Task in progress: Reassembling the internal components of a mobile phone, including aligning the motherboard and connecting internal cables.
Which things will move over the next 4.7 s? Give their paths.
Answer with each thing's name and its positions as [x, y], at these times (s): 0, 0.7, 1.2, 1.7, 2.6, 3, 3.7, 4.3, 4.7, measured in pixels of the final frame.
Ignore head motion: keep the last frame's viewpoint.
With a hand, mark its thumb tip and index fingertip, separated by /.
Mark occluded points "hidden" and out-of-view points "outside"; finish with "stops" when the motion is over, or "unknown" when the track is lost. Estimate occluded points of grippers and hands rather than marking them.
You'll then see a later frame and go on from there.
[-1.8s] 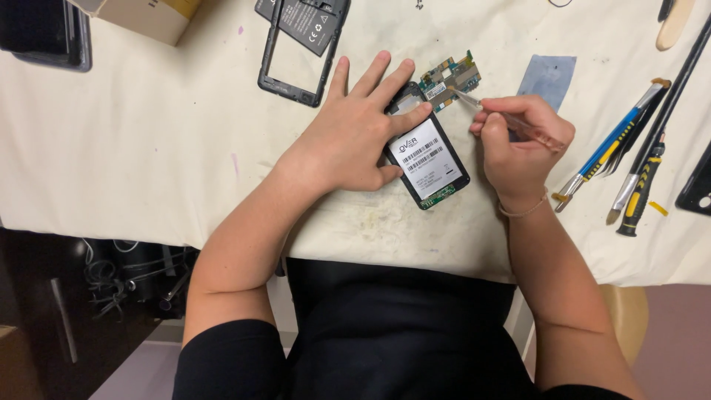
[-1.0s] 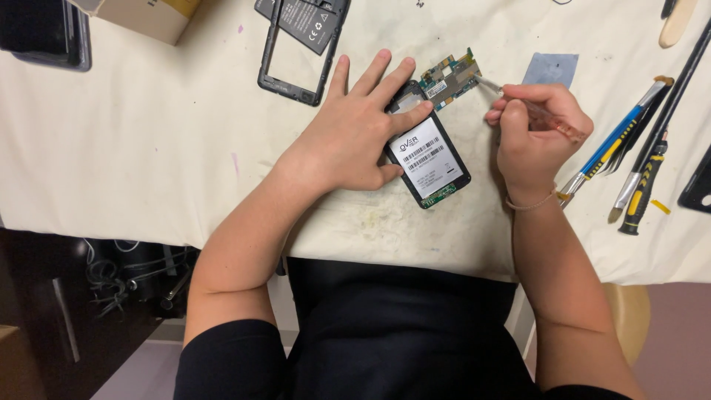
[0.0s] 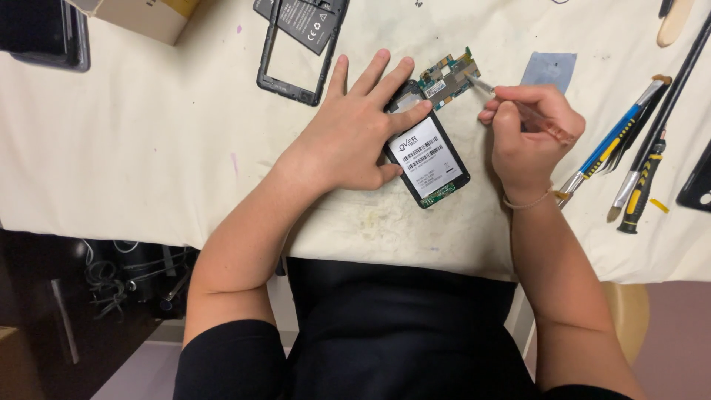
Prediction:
small brush with clear pink handle: [520, 109] [496, 123] [483, 128] [486, 125] [514, 106] [531, 100] [513, 103] [491, 116] [483, 126]
right hand: [512, 100]/[499, 94] [486, 112]/[474, 110] [473, 118]/[464, 113] [474, 114]/[465, 111] [509, 95]/[496, 92] [522, 91]/[507, 88] [507, 93]/[498, 88] [484, 109]/[475, 102] [474, 115]/[463, 110]

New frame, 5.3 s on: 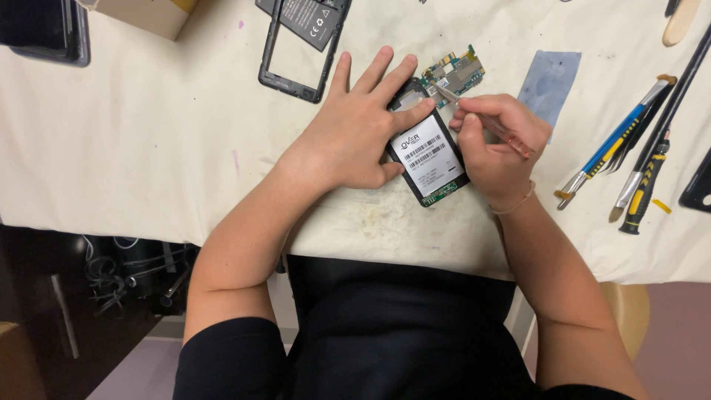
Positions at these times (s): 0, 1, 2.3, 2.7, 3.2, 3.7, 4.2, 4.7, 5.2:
small brush with clear pink handle: [482, 120] [482, 118] [515, 97] [512, 97] [497, 99] [490, 102] [479, 108] [526, 96] [507, 67]
left hand: [398, 171]/[433, 100] [399, 169]/[435, 97] [398, 168]/[436, 96] [398, 169]/[435, 97] [398, 169]/[434, 97] [398, 170]/[433, 98] [398, 170]/[434, 98] [394, 164]/[433, 101] [383, 164]/[427, 98]
right hand: [474, 111]/[463, 106] [475, 116]/[459, 106] [509, 95]/[496, 85] [504, 92]/[493, 82] [494, 96]/[480, 86] [486, 97]/[472, 88] [472, 101]/[458, 94] [519, 91]/[511, 79] [483, 86]/[488, 70]

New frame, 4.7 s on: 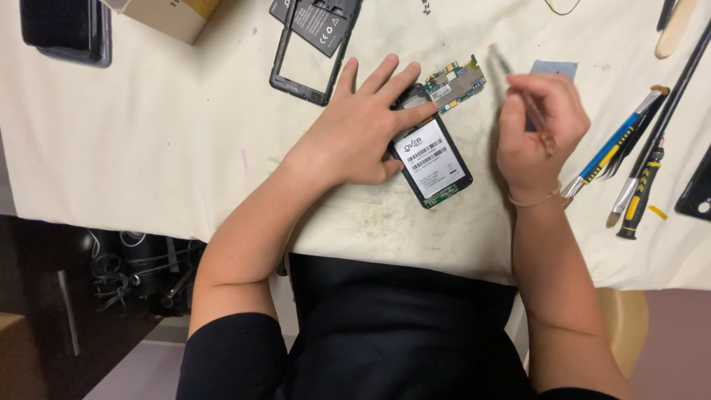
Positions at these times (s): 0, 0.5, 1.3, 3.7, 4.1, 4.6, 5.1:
opened phone body with white label: [425, 150] [425, 157] [440, 143] stops
phone motherboard: [455, 83] [453, 87] [462, 68] stops
small brush with clear pink handle: [524, 100] [509, 75] [549, 82] stops
blue double-ended brush: [612, 146] [612, 146] [612, 146] hidden outside [537, 103] [490, 125]
left hand: [397, 164]/[436, 104] [386, 164]/[430, 101] [419, 154]/[432, 88] [401, 147]/[424, 85] [403, 146]/[423, 87] [397, 147]/[431, 85] [401, 147]/[433, 93]
right hand: [518, 94]/[510, 83] [483, 90]/[489, 75] [668, 129]/[683, 134] unknown

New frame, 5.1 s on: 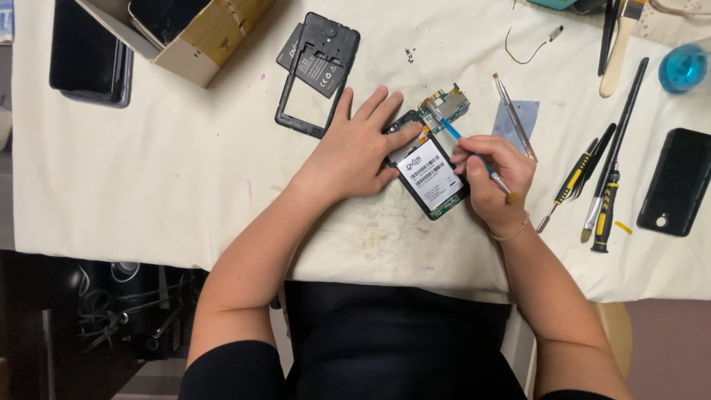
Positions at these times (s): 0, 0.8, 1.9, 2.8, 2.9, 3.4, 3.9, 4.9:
blue double-ended brush: [471, 153] [470, 159] [489, 167] [509, 160] [523, 149] [522, 148] [522, 137] [496, 141]
right hand: [473, 152]/[463, 144] [473, 155]/[462, 149] [490, 163]/[477, 161] [508, 156]/[492, 153] [517, 152]/[500, 148] [517, 153]/[502, 146] [508, 148]/[494, 142] [484, 144]/[471, 139]

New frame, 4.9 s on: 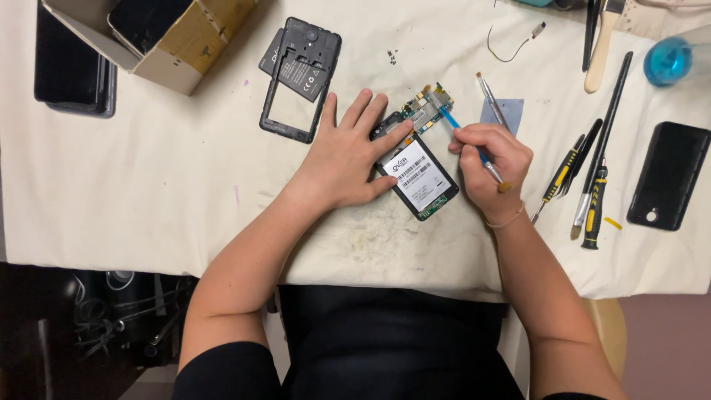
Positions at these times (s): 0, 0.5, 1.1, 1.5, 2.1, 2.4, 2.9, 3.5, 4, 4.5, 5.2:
phone motherboard: [428, 107] [426, 107] [427, 109] [442, 100] [395, 121] stops
blue double-ended brush: [467, 140] [465, 145] [518, 134] stops
left hand: [392, 183]/[411, 123] [389, 184]/[410, 125] [372, 166]/[390, 127] [377, 152]/[384, 128] [377, 149]/[360, 127] [378, 144]/[360, 116] [379, 146]/[360, 131] [375, 133]/[371, 127] [376, 132]/[371, 127] [378, 151]/[370, 147] [391, 157]/[370, 123]
right hand: [466, 142]/[454, 138] [466, 144]/[456, 136] [444, 141]/[472, 105] [439, 117]/[470, 92] [397, 144]/[408, 135] [435, 122]/[434, 116] [421, 131]/[420, 117] [417, 134]/[418, 116] [418, 133]/[419, 118] [422, 138]/[411, 139] [410, 132]/[418, 126]

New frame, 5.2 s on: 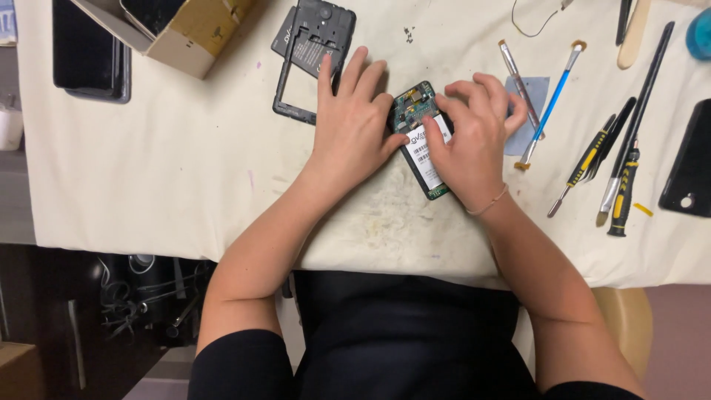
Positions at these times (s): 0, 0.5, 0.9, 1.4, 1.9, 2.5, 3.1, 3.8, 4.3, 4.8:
opened phone body with white label: [424, 142] [429, 144] [431, 122] [422, 134] [424, 134] [414, 147] stops
phone motherboard: [414, 107] [413, 107] [440, 86] [429, 99] [432, 99] [422, 114] stops
left hand: [406, 141]/[384, 105] [404, 143]/[383, 106] [418, 113]/[412, 69] [410, 106]/[390, 123] [418, 121]/[421, 95] [408, 104]/[408, 96] [404, 109]/[414, 98] [398, 113]/[405, 111] [406, 116]/[405, 94] [400, 109]/[409, 97]
right hand: [427, 114]/[435, 107] [428, 105]/[439, 100] [458, 97]/[462, 74] [444, 108]/[451, 92] [447, 110]/[457, 93] [436, 121]/[444, 101] [432, 126]/[438, 101] stops

